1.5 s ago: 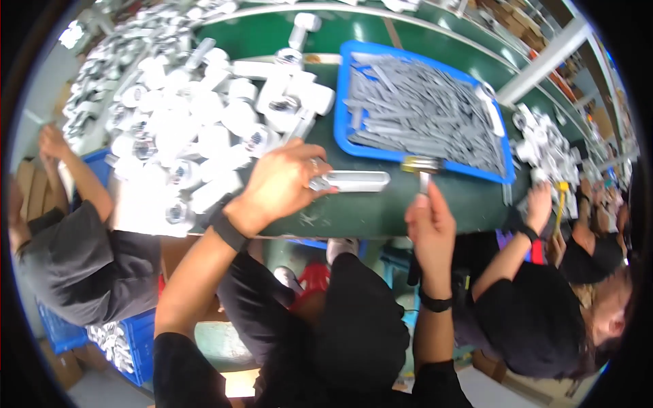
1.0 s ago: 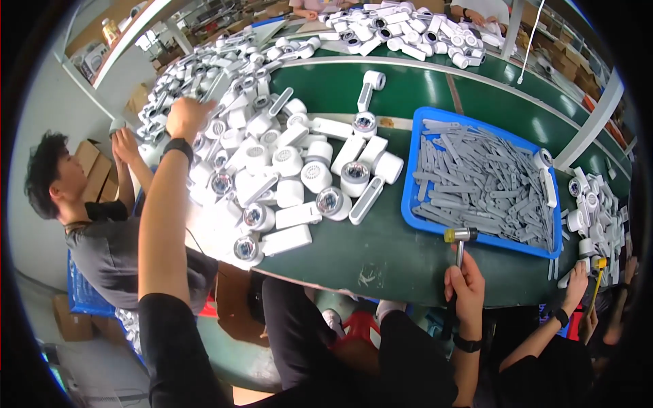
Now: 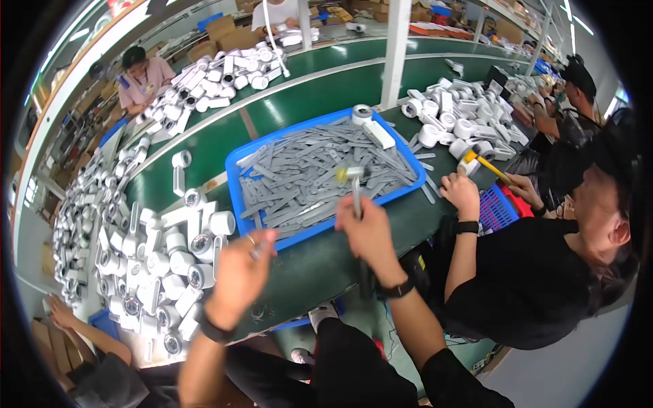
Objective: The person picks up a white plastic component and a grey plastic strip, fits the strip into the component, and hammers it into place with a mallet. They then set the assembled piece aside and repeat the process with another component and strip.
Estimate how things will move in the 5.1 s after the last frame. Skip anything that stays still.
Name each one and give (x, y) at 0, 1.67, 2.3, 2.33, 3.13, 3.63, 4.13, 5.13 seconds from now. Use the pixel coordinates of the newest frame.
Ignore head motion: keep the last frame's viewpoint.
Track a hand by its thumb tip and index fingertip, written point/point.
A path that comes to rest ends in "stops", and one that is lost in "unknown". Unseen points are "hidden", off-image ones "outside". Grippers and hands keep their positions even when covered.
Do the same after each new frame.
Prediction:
mallet with yellow and black head: (356, 196) (303, 253) (288, 277) (290, 275) (303, 259) (309, 254) (312, 255) (322, 281)
white handheld fan body: (371, 125) (263, 287) (238, 300) (238, 300) (262, 293) (267, 288) (274, 284) (272, 284)
grey plastic strip: hidden hidden (261, 297) (261, 294) (280, 284) (285, 283) stops
grey plastic strip: hidden hidden (247, 299) (248, 298) (259, 305) (264, 314) (267, 307) (265, 306)
left hand: (265, 237)/(266, 236) (257, 305)/(237, 279) (257, 295)/(270, 267) (258, 295)/(271, 268) (270, 297)/(261, 281) (270, 298)/(264, 284) (274, 294)/(277, 281) (273, 293)/(276, 280)
right hand: (339, 208)/(340, 205) (299, 275)/(297, 269) (280, 304)/(280, 290) (281, 302)/(282, 289) (304, 275)/(298, 274) (300, 272)/(301, 271) (299, 268)/(300, 272) (335, 300)/(323, 271)

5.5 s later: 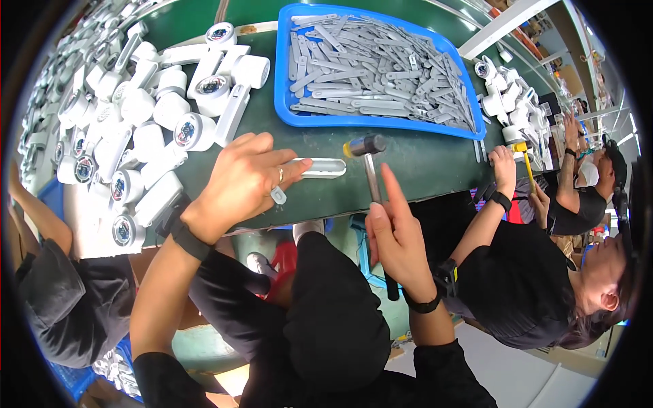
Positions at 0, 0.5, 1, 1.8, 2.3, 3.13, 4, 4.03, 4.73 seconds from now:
mallet with yellow and black head: (371, 175) (347, 151) (379, 195) (334, 156) (333, 156) (359, 198) (320, 189) (324, 186) (330, 187)
white handheld fan body: (304, 167) (305, 172) (300, 179) (302, 179) (298, 177) (296, 177) (290, 172) stops
grey plastic strip: (322, 166) (321, 172) (318, 177) (318, 177) (315, 180) (314, 177) (313, 172) (311, 171) (306, 173)
grey plastic strip: (278, 195) (272, 199) (273, 207) (272, 203) (289, 197) (293, 188) (269, 171) stops
left hand: (291, 179)/(307, 164) (289, 183)/(305, 168) (287, 189)/(303, 175) (289, 191)/(301, 176) (298, 189)/(303, 172) (300, 189)/(302, 169) (279, 183)/(283, 160) stops
right hand: (375, 209)/(385, 168) (326, 186)/(337, 161) (388, 233)/(389, 191) (324, 189)/(336, 159) (321, 191)/(330, 170) (367, 236)/(367, 199) (337, 222)/(333, 185) (344, 224)/(341, 185) (348, 227)/(344, 184)

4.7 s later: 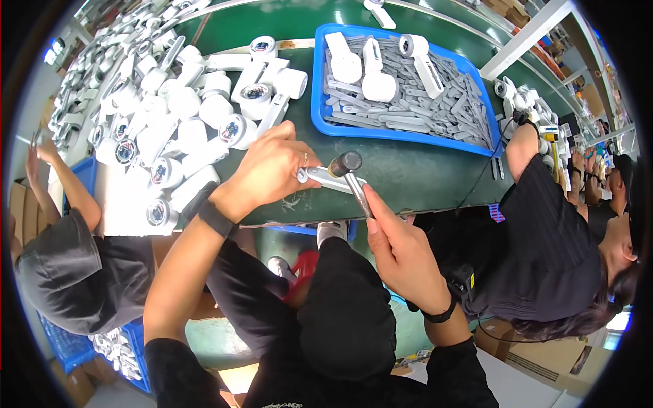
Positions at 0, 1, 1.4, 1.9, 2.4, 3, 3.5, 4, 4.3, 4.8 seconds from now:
mallet with yellow and black head: (356, 189) (376, 156) (398, 154) (358, 150) (391, 165) (366, 154) (366, 155) (374, 148) (374, 151) (396, 195)
white handheld fan body: (318, 175) (313, 174) (311, 166) (279, 158) (279, 158) (302, 159) (308, 155) (319, 161) (330, 167) (338, 167)
grey plastic strip: (302, 174) (272, 178) (297, 163) (309, 174) (336, 178) (331, 168) (337, 173) (335, 174) (340, 176) (347, 173)
left hand: (313, 187)/(315, 168) (294, 197)/(308, 149) (293, 176)/(303, 150) (298, 132)/(347, 131) (327, 167)/(335, 157) (313, 176)/(311, 146) (313, 178)/(311, 160) (312, 185)/(314, 165) (324, 186)/(332, 173) (324, 183)/(336, 170)
right hand: (370, 225)/(369, 187) (366, 182)/(368, 175) (383, 178)/(378, 178) (334, 180)/(327, 179) (357, 189)/(351, 175) (356, 172)/(350, 165) (362, 172)/(360, 169) (354, 167)/(346, 172) (355, 171)/(348, 172) (396, 228)/(395, 191)

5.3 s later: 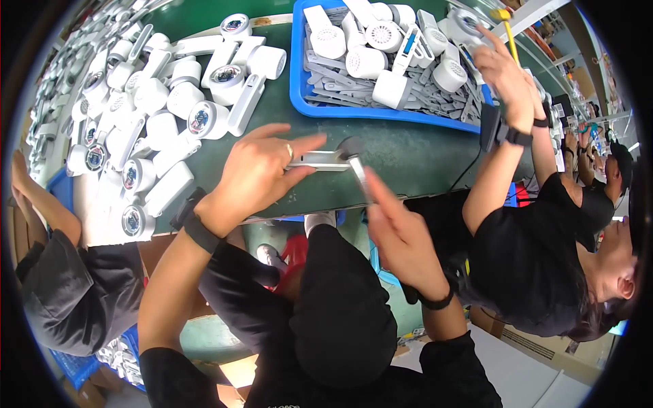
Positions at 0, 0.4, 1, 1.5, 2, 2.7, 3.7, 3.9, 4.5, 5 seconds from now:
mallet with yellow and black head: (359, 173) (342, 174) (393, 130) (387, 125) (383, 138) (370, 145) (398, 137) (416, 136) (475, 152) (467, 158)
white handheld fan body: (304, 159) (297, 162) (298, 170) (265, 167) (67, 88) hidden hidden hidden hidden hidden
white handheld fan body: (400, 71) (400, 71) (400, 71) (400, 71) (400, 71) (400, 71) (379, 21) (356, 108) (329, 163) (329, 163)
grey plastic strip: (321, 158) (320, 159) (322, 161) (301, 139) (70, 76) hidden hidden hidden hidden hidden
left hand: (304, 172)/(319, 141) (305, 171)/(299, 92) (301, 179)/(314, 110) (267, 175)/(262, 133) (79, 93)/(72, 96) (75, 94)/(63, 95) (376, 38)/(364, 7) (349, 126)/(364, 88) (384, 113)/(385, 83) (462, 108)/(465, 99)
right hand: (379, 216)/(376, 172) (354, 211)/(346, 169) (393, 161)/(392, 125) (384, 153)/(387, 117) (381, 165)/(382, 129) (370, 171)/(373, 133) (384, 161)/(379, 158) (399, 160)/(394, 155) (451, 155)/(447, 142) (448, 157)/(443, 149)

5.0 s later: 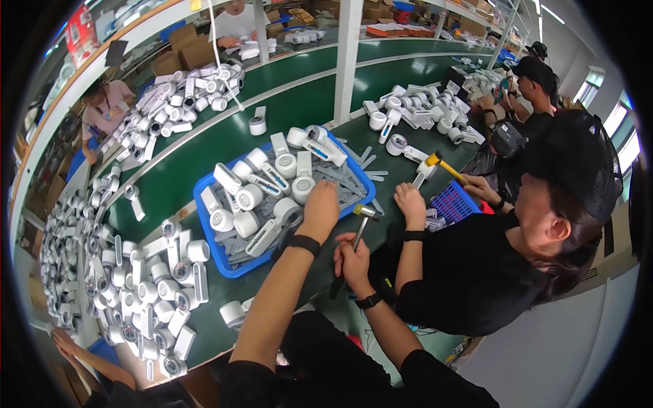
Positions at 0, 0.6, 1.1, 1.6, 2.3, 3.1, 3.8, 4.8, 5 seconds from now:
mallet with yellow and black head: (359, 231) (348, 237) (350, 234) (304, 233) (298, 259) (281, 289) (318, 270) stops
white handheld fan body: (274, 225) (274, 225) (274, 225) (274, 225) (274, 225) (274, 225) (274, 225) (284, 215) (277, 220)
grey plastic strip: hidden hidden (302, 187) (268, 273) (279, 281) (251, 317) hidden hidden hidden
grey plastic strip: hidden hidden (301, 171) (248, 270) (219, 314) (235, 321) (228, 216) hidden hidden
left hand: (335, 195)/(335, 186) (329, 171)/(329, 168) (302, 185)/(303, 181) (250, 283)/(251, 274) (213, 316)/(223, 313) (241, 316)/(251, 310) (240, 208)/(250, 208) (296, 222)/(290, 194) (287, 232)/(276, 202)
right hand: (343, 241)/(337, 237) (335, 252)/(328, 246) (337, 247)/(330, 243) (290, 256)/(279, 261) (290, 282)/(288, 277) (270, 310)/(267, 305) (307, 274)/(304, 277) stops

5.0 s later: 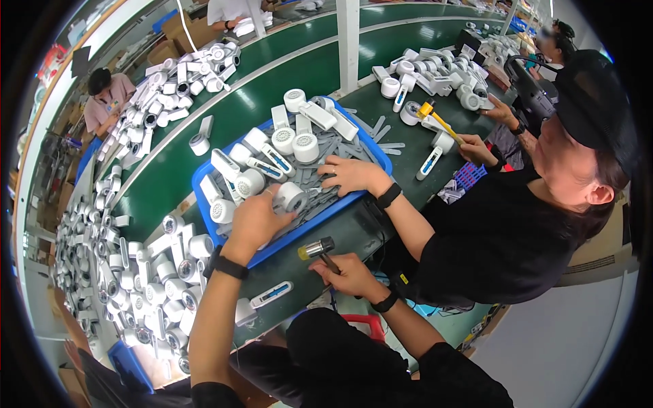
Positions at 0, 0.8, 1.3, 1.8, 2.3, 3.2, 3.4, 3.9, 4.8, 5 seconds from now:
mallet with yellow and black head: (328, 261) (332, 257) (335, 255) (337, 252) (336, 251) (310, 243) (298, 259) (291, 268) (289, 256) (293, 255)
white handheld fan body: (283, 205) (210, 180) (205, 185) (224, 173) (221, 181) (221, 181) (221, 181) (221, 181) (221, 181) hidden
grey plastic strip: hidden hidden hidden hidden hidden (282, 274) (273, 288) (269, 289) (272, 288) (274, 286)
grey plastic strip: hidden hidden hidden hidden hidden (227, 312) (244, 301) (254, 310) (262, 314) (265, 313)
left hand: (295, 218)/(281, 185) (218, 181)/(199, 182) (206, 191)/(198, 199) (223, 168)/(208, 179) (300, 205)/(296, 196) (237, 304)/(226, 297) (266, 308)/(250, 295) (262, 305)/(249, 292) (261, 303)/(253, 294) (262, 303)/(254, 294)
right hand: (317, 268)/(315, 270) (319, 264)/(317, 267) (321, 264)/(316, 265) (323, 260)/(318, 263) (322, 261)/(317, 261) (296, 269)/(297, 267) (290, 278)/(287, 272) (289, 283)/(284, 279) (283, 275)/(285, 278) (285, 274)/(288, 278)

